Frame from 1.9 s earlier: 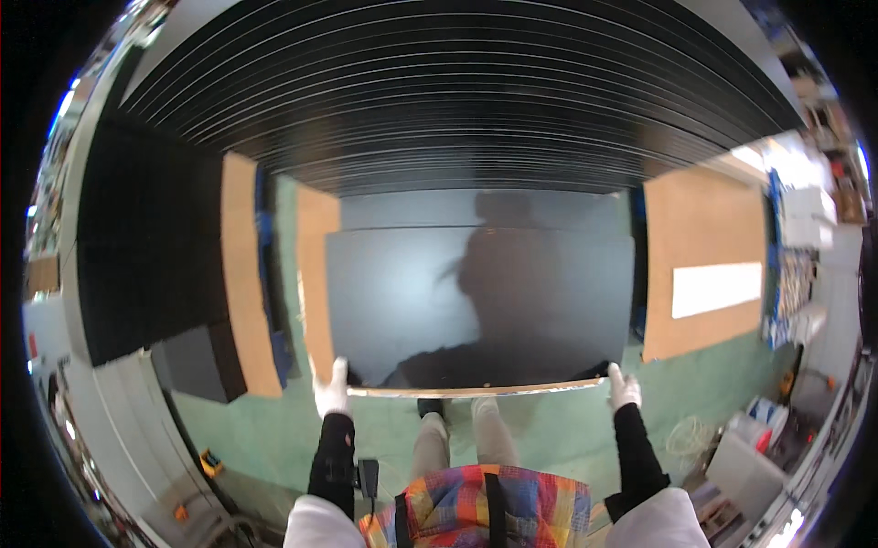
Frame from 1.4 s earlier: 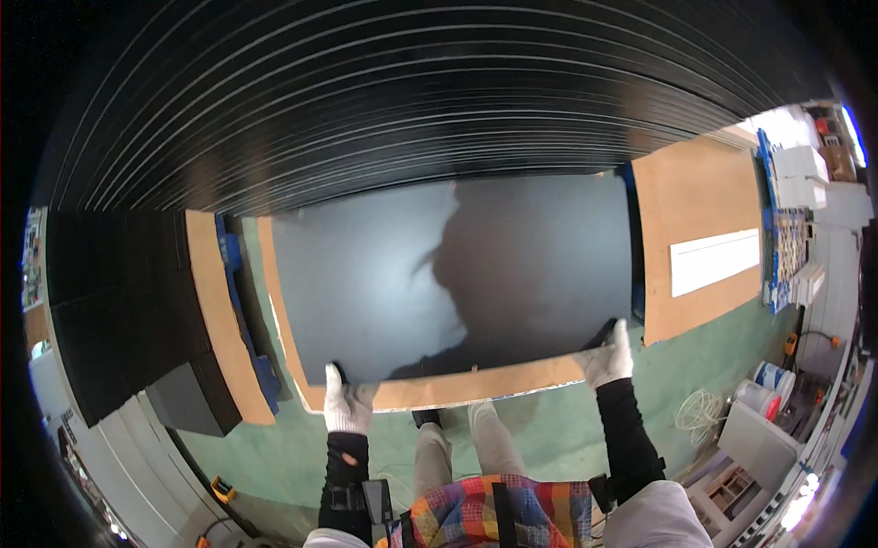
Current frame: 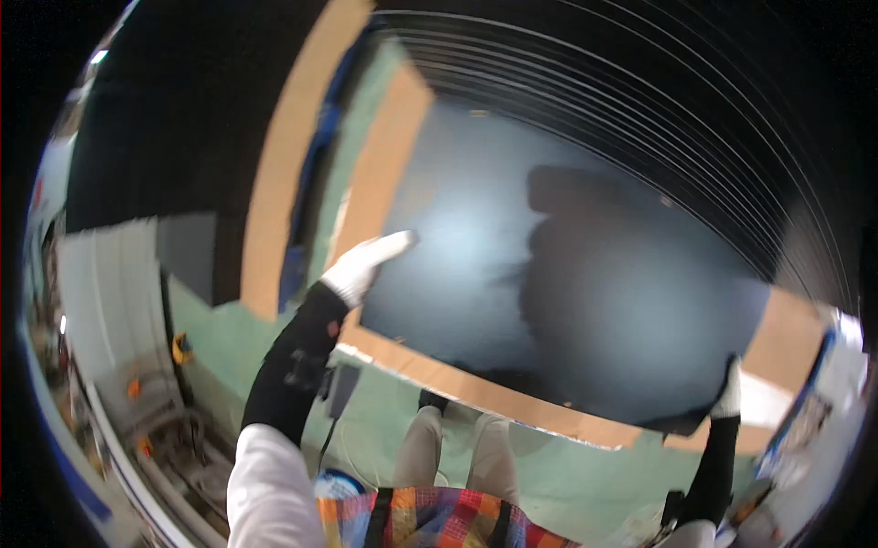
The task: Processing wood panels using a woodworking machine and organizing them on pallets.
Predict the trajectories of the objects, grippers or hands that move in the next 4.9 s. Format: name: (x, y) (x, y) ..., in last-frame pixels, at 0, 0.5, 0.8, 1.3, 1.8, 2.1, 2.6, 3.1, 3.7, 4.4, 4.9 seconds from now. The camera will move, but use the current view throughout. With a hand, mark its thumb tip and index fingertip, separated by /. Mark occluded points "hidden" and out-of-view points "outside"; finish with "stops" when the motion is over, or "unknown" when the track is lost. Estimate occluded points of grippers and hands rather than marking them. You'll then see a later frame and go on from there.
black panel with drilled holes: (562, 274) (683, 317) (722, 333) (647, 317) (699, 356) (699, 356) (699, 356) hidden hidden hidden hidden
left hand: (404, 237)/(415, 242) (333, 218)/(348, 223) (315, 296)/(293, 273) (361, 285)/(383, 291) (371, 351)/(366, 348) (497, 478)/(471, 451) (659, 485)/(659, 480) (732, 483)/(731, 470) (766, 485)/(765, 479) (788, 494)/(787, 489) (784, 514)/(785, 506)
right hand: (736, 357)/(717, 344) (726, 345)/(706, 339) (703, 385)/(681, 375) (652, 403)/(650, 386) (563, 423)/(559, 426) outside outside (719, 547)/(713, 543) (750, 540)/(748, 538) outside outside

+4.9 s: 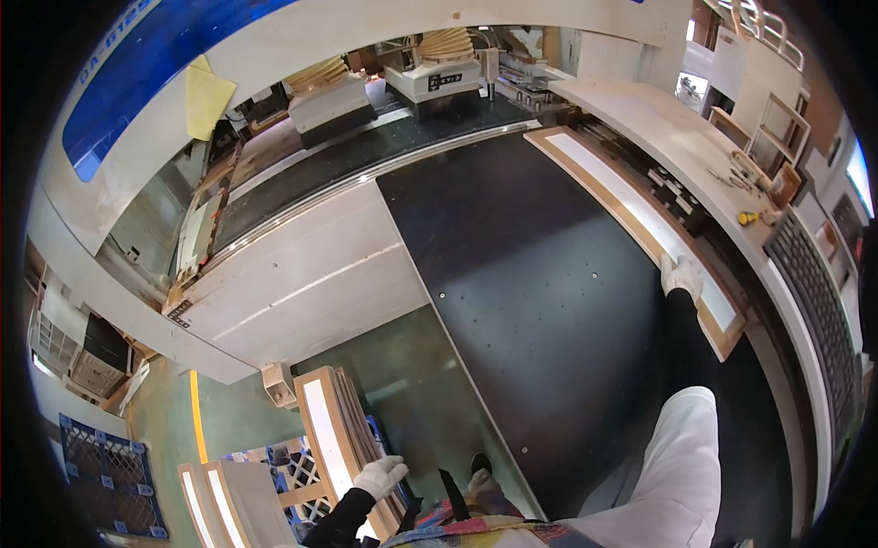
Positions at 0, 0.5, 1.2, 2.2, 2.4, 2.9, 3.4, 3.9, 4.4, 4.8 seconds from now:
long brown panel with white center strip: (642, 216) (591, 291) (567, 452) hidden hidden hidden hidden hidden hidden hidden
long brown panel with white center strip: (328, 438) (328, 438) (328, 438) (328, 438) (328, 438) (340, 465) (368, 450) (340, 443) (370, 389) (537, 225)
left hand: (405, 467)/(398, 460) (371, 394)/(389, 391) (290, 431)/(298, 428) outside/(721, 542) outside (367, 513)/(351, 504) (375, 507)/(360, 505) (333, 511)/(345, 517) (237, 407)/(226, 390) (358, 379)/(356, 351)
right hand: (665, 257)/(681, 258) (672, 353)/(676, 355) (515, 506)/(514, 478) outside outside (438, 542)/(439, 539) (389, 467)/(398, 463) (358, 489)/(364, 483) (374, 435)/(374, 415) (568, 295)/(564, 281)

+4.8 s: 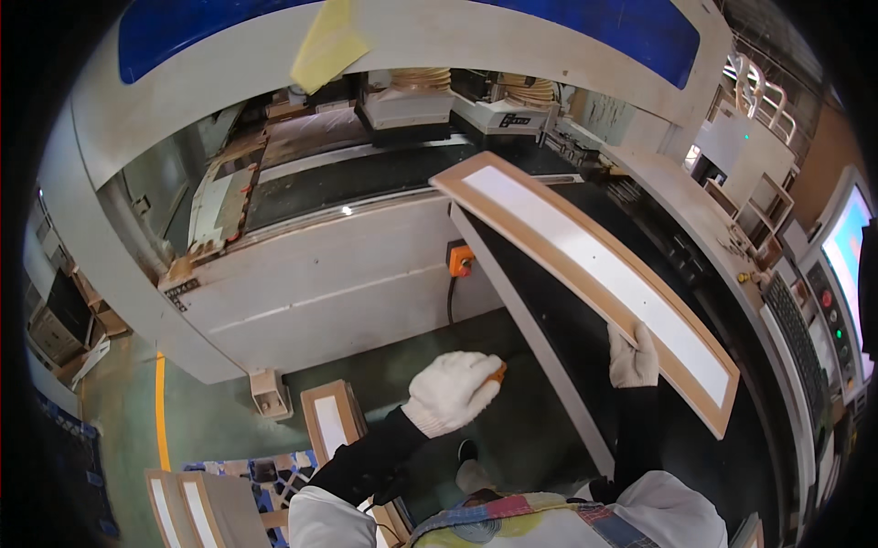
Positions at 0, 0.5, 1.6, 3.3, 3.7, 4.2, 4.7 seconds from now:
long brown panel with white center strip: (604, 267) (605, 242) (602, 204) (614, 209) (620, 214) (636, 223) hidden
left hand: (492, 388)/(493, 360) (521, 289)/(520, 277) (578, 209)/(579, 196) (577, 204)/(581, 195) (580, 201)/(580, 188) (543, 218)/(538, 212) outside
right hand: (640, 322)/(632, 312) (607, 257)/(599, 254) (631, 274)/(641, 266) (634, 262)/(644, 255) (635, 262)/(644, 257) (598, 387)/(618, 369) outside

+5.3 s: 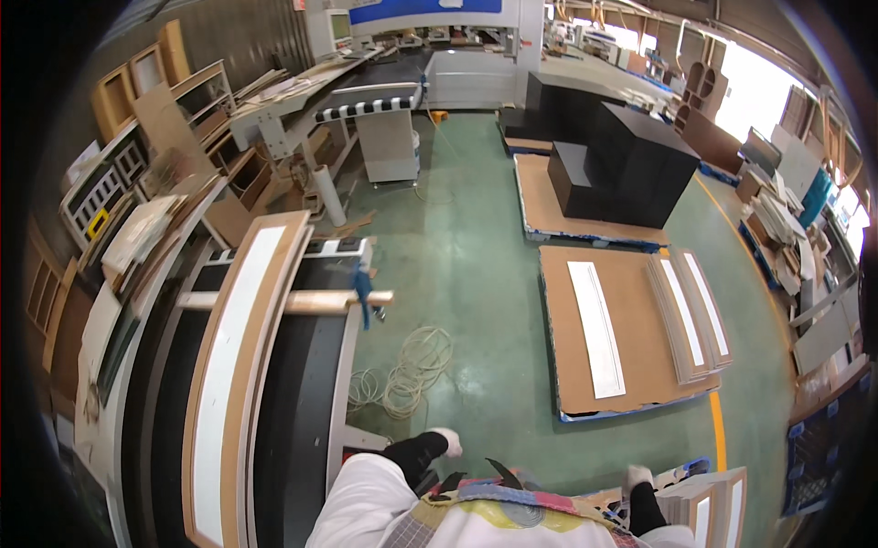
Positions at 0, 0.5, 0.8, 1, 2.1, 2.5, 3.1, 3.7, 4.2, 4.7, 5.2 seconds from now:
black panel with drilled holes: hidden hidden hidden (387, 57) (387, 57) (387, 57) (388, 55) (397, 54) (413, 73) (401, 70) (394, 72)
left hand: (459, 452)/(447, 454) (466, 318)/(459, 327) (440, 295)/(432, 302) (443, 247)/(436, 256) (429, 74)/(426, 68) (421, 76)/(416, 72) (421, 75)/(414, 76) (421, 80)/(414, 77) (430, 77)/(429, 81) (408, 73)/(405, 76) (403, 89)/(400, 95)
right hand: (623, 478)/(625, 477) (600, 385)/(605, 384) (552, 212)/(553, 215) (539, 215)/(541, 220) (465, 94)/(464, 97) (425, 64)/(423, 64) (393, 65)/(391, 64) (402, 67)/(401, 68) (412, 67)/(407, 64) (406, 75)/(400, 73) (393, 80)/(387, 80)

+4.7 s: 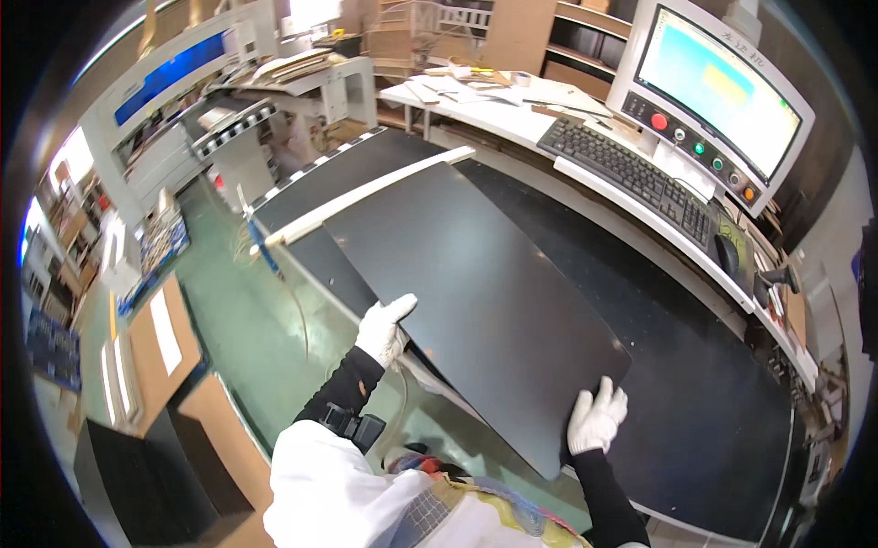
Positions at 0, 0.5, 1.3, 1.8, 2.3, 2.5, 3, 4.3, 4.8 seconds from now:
black panel with drilled holes: (466, 295) (466, 270) hidden hidden hidden hidden hidden hidden (436, 258)
left hand: (411, 297)/(411, 288) (356, 263)/(357, 260) outside outside outside outside outside outside outside
right hand: (585, 396)/(607, 379) (494, 298)/(523, 294) outside outside outside outside outside outside outside

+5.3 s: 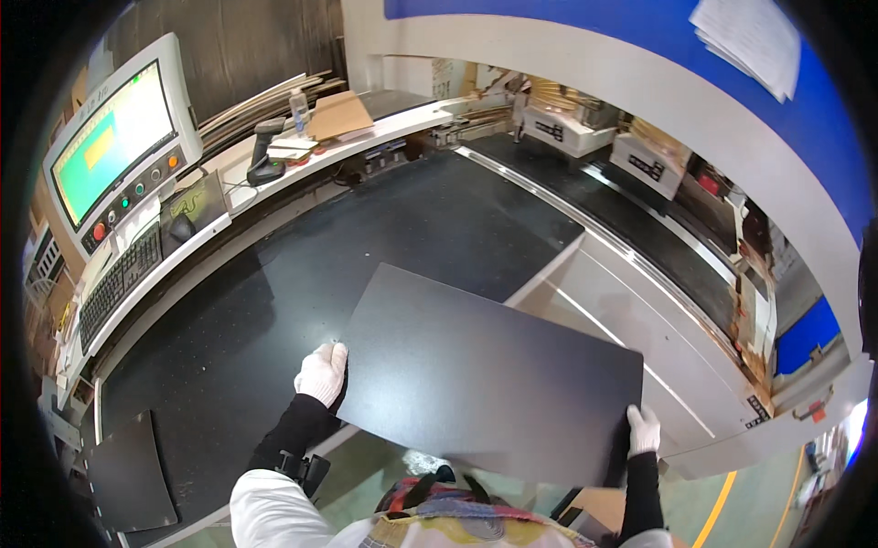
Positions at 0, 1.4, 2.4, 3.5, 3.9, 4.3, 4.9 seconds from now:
black panel with a groove on one side: (491, 384) (452, 153) (437, 158) (439, 158) (448, 157) (441, 166) hidden
left hand: (343, 349)/(336, 361) (398, 227)/(376, 220) (424, 208)/(401, 202) (426, 208)/(403, 203) (429, 203)/(406, 199) (453, 287)/(437, 272) (396, 545)/(388, 547)
right hand: (631, 411)/(630, 407) (464, 207)/(462, 191) (485, 195)/(479, 180) (488, 199)/(480, 182) (489, 194)/(484, 178) (465, 290)/(454, 269) (326, 501)/(313, 501)

